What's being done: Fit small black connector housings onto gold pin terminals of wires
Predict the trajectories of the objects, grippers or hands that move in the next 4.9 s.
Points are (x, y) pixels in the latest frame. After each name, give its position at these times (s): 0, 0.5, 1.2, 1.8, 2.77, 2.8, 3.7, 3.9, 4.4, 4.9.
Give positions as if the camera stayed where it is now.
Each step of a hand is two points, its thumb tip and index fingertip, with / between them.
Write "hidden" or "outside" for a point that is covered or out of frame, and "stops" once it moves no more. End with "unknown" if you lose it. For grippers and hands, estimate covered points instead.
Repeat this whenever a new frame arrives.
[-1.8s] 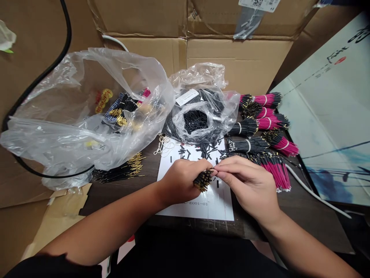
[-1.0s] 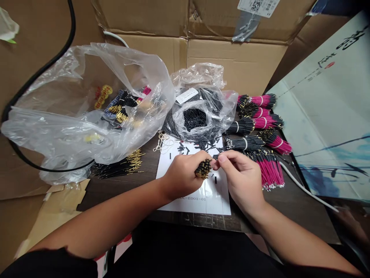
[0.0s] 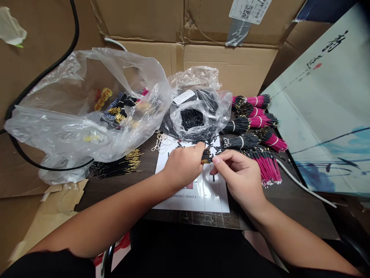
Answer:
left hand: (197, 158)/(199, 156) (197, 157)/(198, 155) (197, 158)/(198, 156) (198, 158)/(198, 155) (198, 160)/(198, 157) (197, 160)/(198, 157) (197, 162)/(198, 159) (200, 164)/(199, 160) (198, 163)/(202, 161) (202, 160)/(204, 162)
right hand: (215, 160)/(215, 163) (214, 161)/(215, 166) (214, 160)/(215, 165) (212, 161)/(214, 166) (210, 163)/(212, 168) (211, 163)/(212, 168) (207, 167)/(210, 169) (207, 169)/(209, 159) (207, 172)/(201, 152) (201, 181)/(197, 155)

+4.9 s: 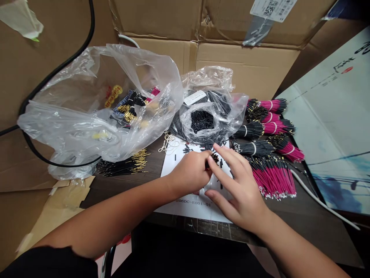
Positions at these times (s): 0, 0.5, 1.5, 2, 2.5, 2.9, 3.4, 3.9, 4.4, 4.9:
bundle of black wires with gold pin terminals: (210, 161) (192, 141) (197, 149) (199, 151) (199, 152) (200, 152) (200, 154) (206, 165) (209, 173) (210, 173)
small black connector housing: hidden hidden hidden hidden hidden hidden (212, 170) (227, 161) stops
left hand: (211, 165)/(214, 167) (204, 137)/(201, 147) (208, 147)/(203, 156) (210, 150)/(206, 156) (211, 150)/(206, 157) (211, 150)/(206, 157) (211, 151)/(205, 157) (223, 169)/(216, 168) (224, 175)/(221, 173) (222, 174)/(221, 171)
right hand: (210, 189)/(209, 161) (227, 185)/(221, 184) (225, 164)/(222, 163) (217, 164)/(217, 164) (227, 168)/(228, 168) (223, 168)/(222, 167) (217, 168)/(216, 168) (233, 164)/(228, 164) (232, 173)/(226, 170) (232, 171)/(229, 161)

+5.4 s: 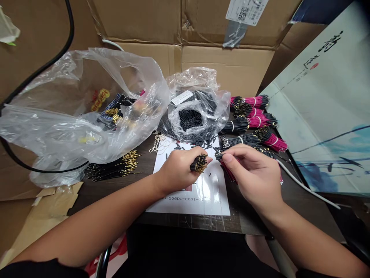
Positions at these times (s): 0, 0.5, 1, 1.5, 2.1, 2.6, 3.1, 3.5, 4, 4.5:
small black connector housing: (219, 156) (208, 165) (207, 165) hidden hidden hidden hidden hidden hidden hidden
left hand: (210, 162)/(206, 162) (203, 164)/(204, 161) (201, 163)/(203, 160) (197, 163)/(201, 157) (196, 162)/(200, 155) (197, 163)/(202, 156) (196, 165)/(203, 158) (199, 164)/(204, 161) (200, 165)/(201, 167) (199, 165)/(203, 165)
right hand: (224, 159)/(223, 158) (215, 169)/(213, 167) (214, 169)/(214, 166) (212, 168)/(212, 168) (213, 167)/(212, 165) (213, 167)/(211, 166) (212, 168)/(210, 165) (214, 168)/(206, 162) (217, 166)/(217, 143) (217, 169)/(215, 146)

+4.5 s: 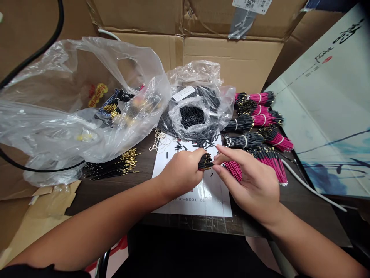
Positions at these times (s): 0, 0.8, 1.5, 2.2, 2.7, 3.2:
left hand: (201, 165)/(205, 165) (199, 166)/(205, 163) (206, 169)/(204, 172) (209, 169)/(204, 175) (205, 169)/(205, 171) (202, 170)/(204, 170)

